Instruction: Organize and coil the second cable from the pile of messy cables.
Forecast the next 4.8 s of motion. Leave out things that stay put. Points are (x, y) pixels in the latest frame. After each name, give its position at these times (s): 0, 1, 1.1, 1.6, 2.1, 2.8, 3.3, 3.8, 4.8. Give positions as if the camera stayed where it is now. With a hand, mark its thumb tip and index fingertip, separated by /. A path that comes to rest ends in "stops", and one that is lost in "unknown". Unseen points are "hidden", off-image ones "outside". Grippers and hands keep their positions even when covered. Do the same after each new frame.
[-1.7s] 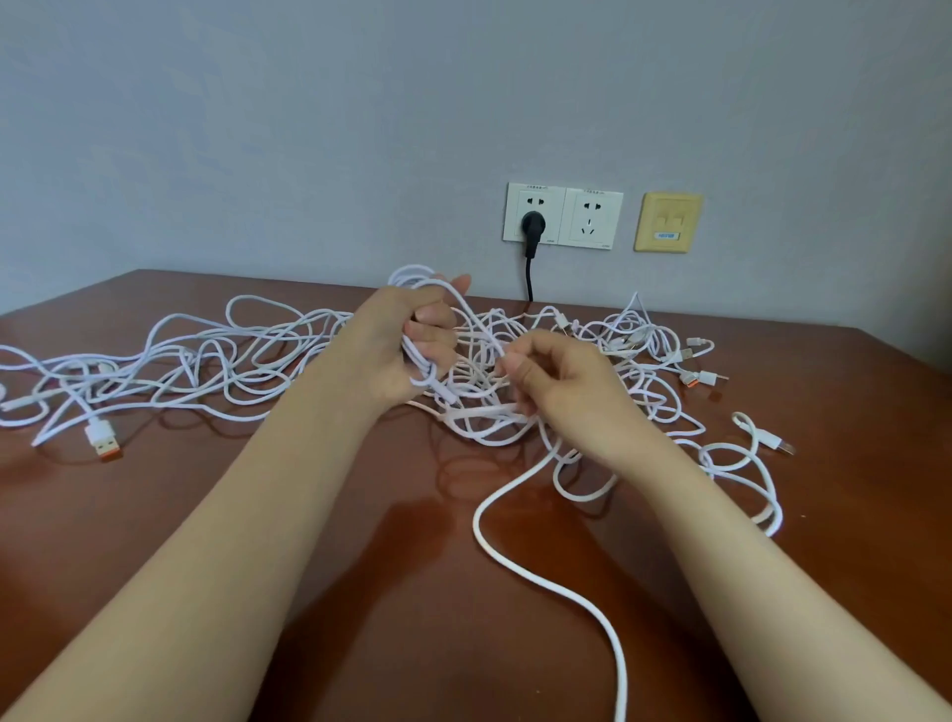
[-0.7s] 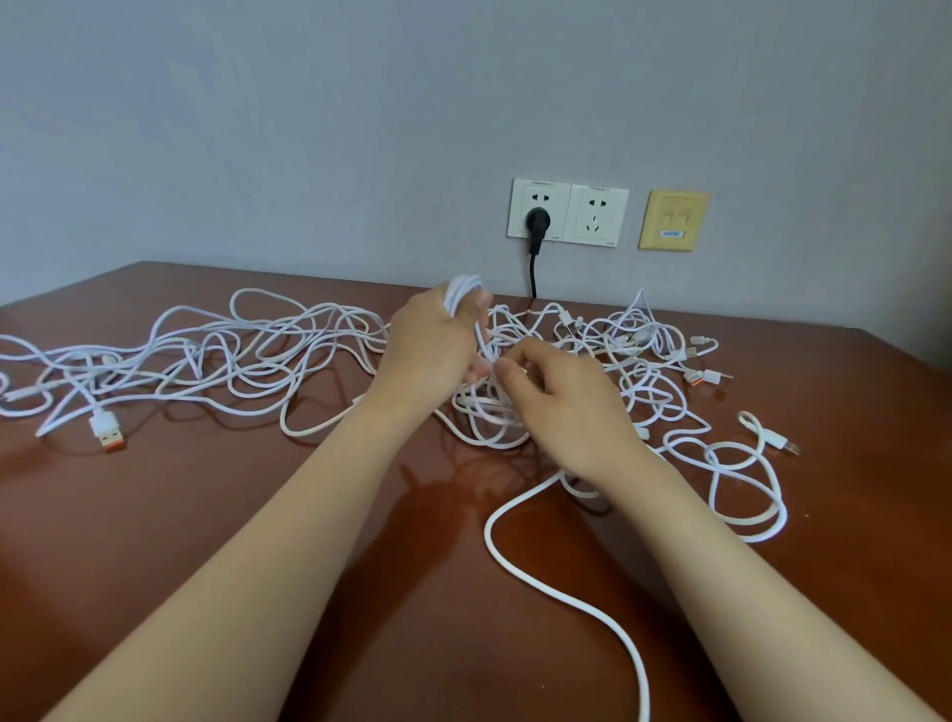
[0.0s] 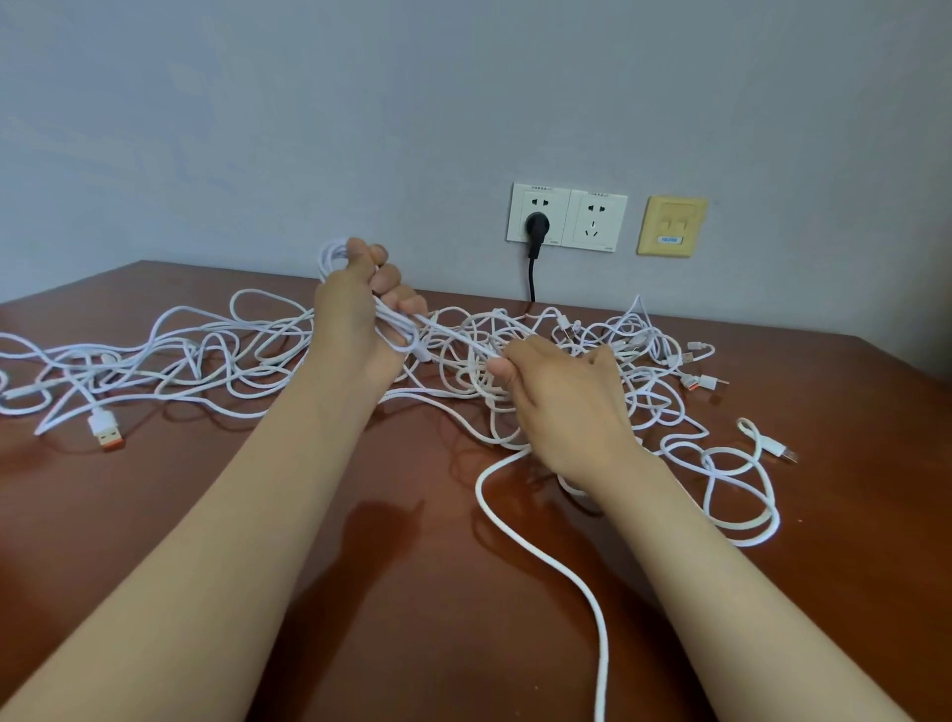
white charging cable (second coil): (372, 298) (453, 343) (456, 342) (468, 372) (479, 401) (440, 339) (467, 341) (465, 336) (452, 344)
left hand: (362, 237)/(380, 258) (474, 252)/(486, 316) (486, 257)/(502, 327) unknown
right hand: (492, 343)/(503, 370) (485, 346)/(498, 351) (486, 347)/(499, 350) unknown

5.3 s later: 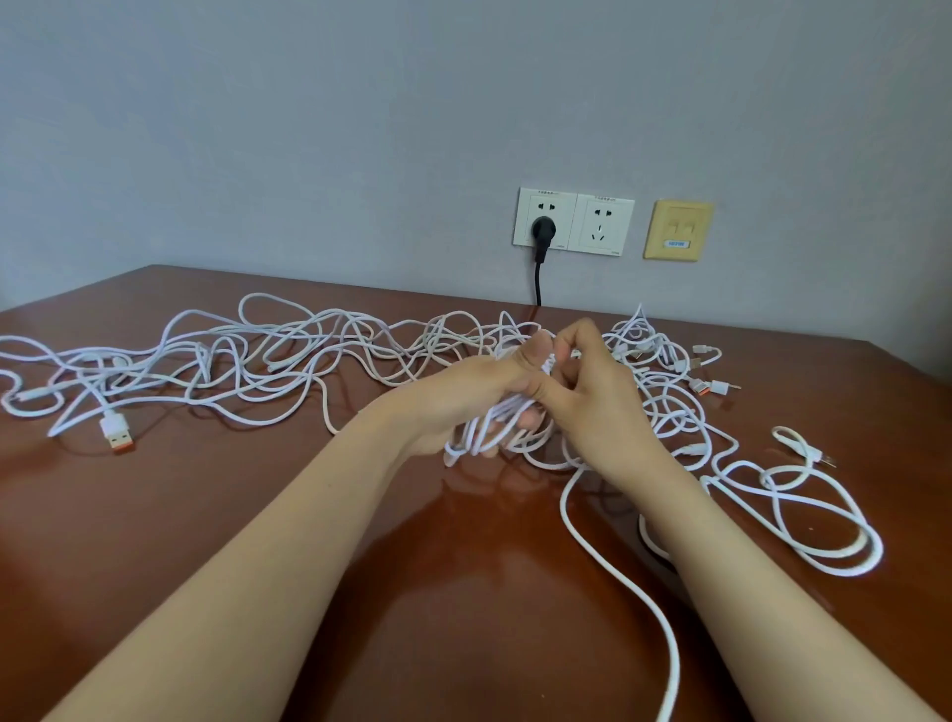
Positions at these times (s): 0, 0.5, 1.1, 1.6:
white charging cable (second coil): (503, 405) (483, 379) (452, 354) (488, 365)
right hand: (508, 369)/(556, 366) (539, 343)/(546, 383) (544, 337)/(548, 364) (540, 340)/(538, 383)

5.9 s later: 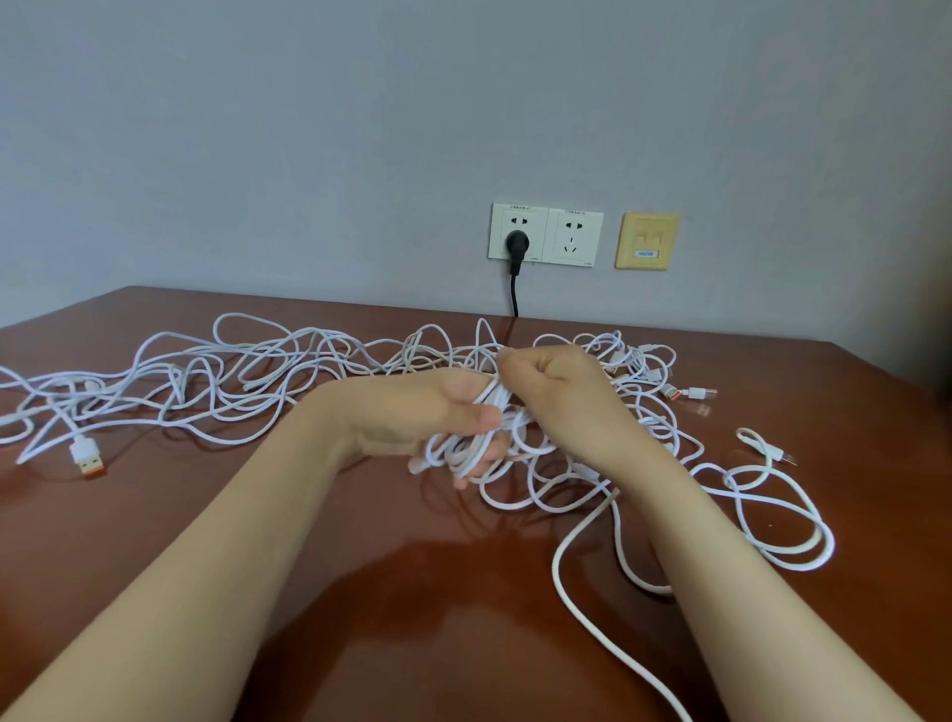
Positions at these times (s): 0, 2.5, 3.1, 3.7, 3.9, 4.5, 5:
white charging cable (second coil): (476, 424) (547, 421) (454, 351) (503, 358) (559, 387) (468, 338) (486, 378)
right hand: (497, 348)/(550, 392) (514, 346)/(522, 369) (444, 463)/(463, 456) (539, 316)/(535, 339) (560, 319)/(548, 327) (462, 375)/(468, 376) (501, 383)/(489, 384)

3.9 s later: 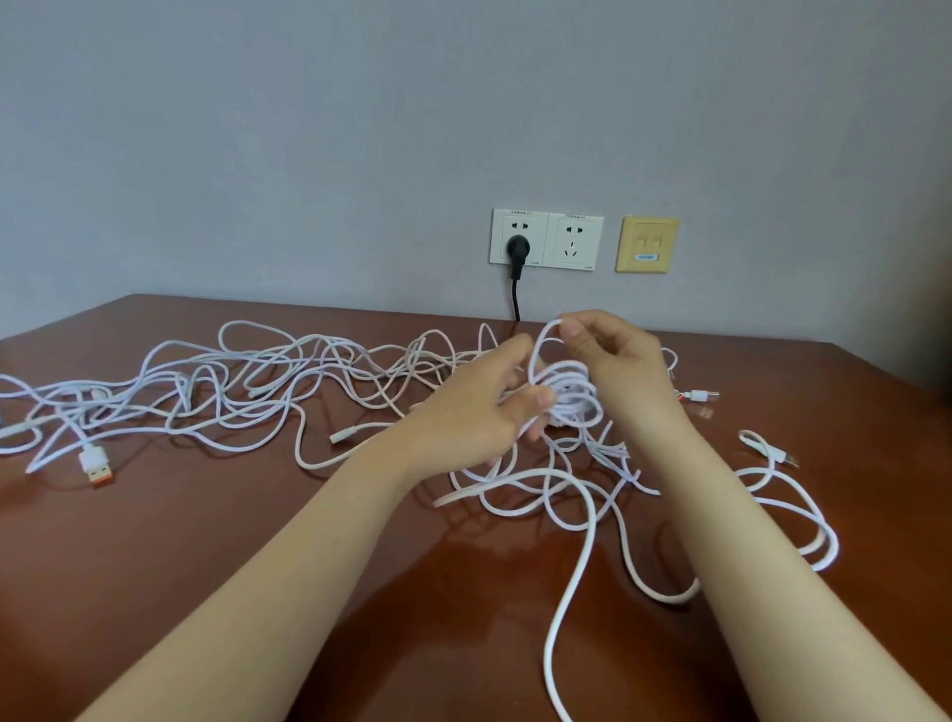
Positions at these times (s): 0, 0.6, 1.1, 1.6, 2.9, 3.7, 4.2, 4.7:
white charging cable (second coil): (562, 392) (472, 344) (491, 383) (536, 394) (479, 340) (493, 355) (485, 362) (495, 361)
left hand: (554, 382)/(553, 384) (449, 317)/(464, 310) (482, 364)/(488, 370) (512, 367)/(517, 382) (487, 318)/(505, 338) (498, 334)/(508, 355) (476, 337)/(495, 349) (493, 333)/(512, 336)
right hand: (562, 324)/(551, 332) (466, 381)/(472, 382) (505, 389)/(493, 389) (525, 354)/(524, 360) (504, 353)/(485, 339) (497, 355)/(510, 338) (485, 358)/(474, 353) (502, 348)/(508, 367)

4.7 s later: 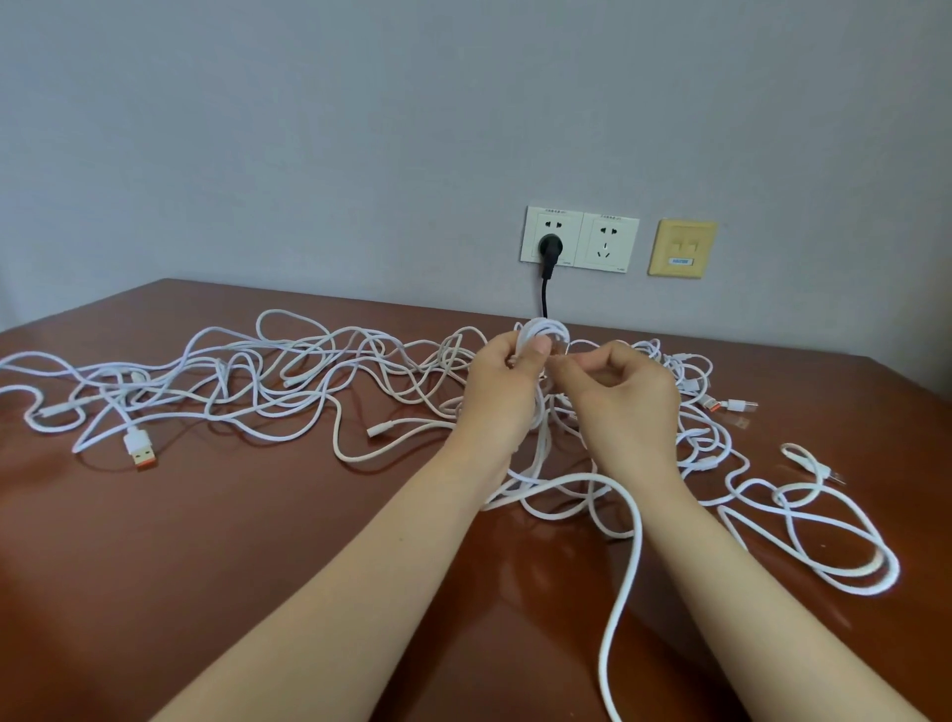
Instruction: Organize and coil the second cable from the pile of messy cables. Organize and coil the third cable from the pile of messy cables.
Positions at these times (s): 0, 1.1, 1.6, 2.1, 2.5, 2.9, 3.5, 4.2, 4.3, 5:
white charging cable (second coil): (541, 362) (570, 378) (566, 368) (515, 342) (392, 254) (132, 231) outside outside outside outside
left hand: (540, 333)/(558, 337) (578, 352)/(599, 338) (557, 345)/(581, 328) (507, 333)/(508, 319) (380, 245)/(370, 251) (113, 211)/(122, 229) outside outside outside outside
right hand: (551, 350)/(558, 369) (579, 346)/(571, 366) (566, 350)/(565, 362) (506, 380)/(521, 335) (420, 321)/(433, 254) (189, 265)/(185, 223) outside outside outside outside

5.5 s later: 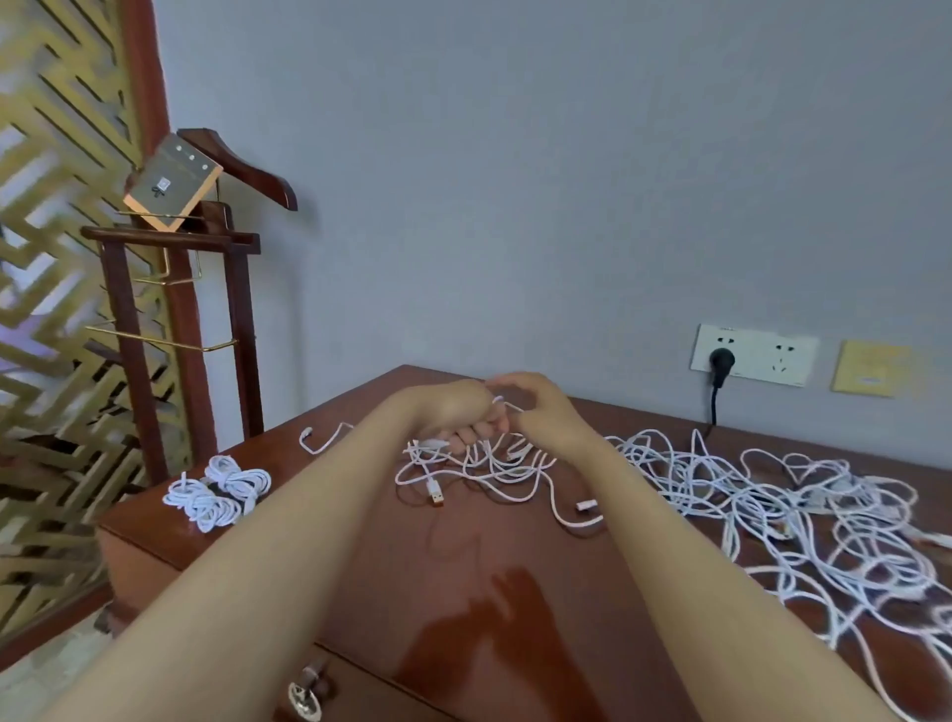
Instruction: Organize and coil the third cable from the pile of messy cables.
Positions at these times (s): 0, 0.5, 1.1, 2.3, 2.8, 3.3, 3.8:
white charging cable (third, loose): (500, 408) (594, 376) (663, 435) (671, 475) (698, 500) (658, 475) (674, 476)
left hand: (499, 403)/(501, 428) (589, 362)/(592, 377) (660, 395)/(676, 402) (664, 447)/(692, 461) (727, 466)/(738, 518) (661, 450)/(662, 469) (685, 452)/(699, 482)
right hand: (506, 420)/(480, 389) (675, 399)/(691, 425) (696, 472)/(690, 490) (676, 487)/(666, 486) (683, 505)/(723, 490) (681, 521)/(672, 509) (705, 473)/(721, 486)

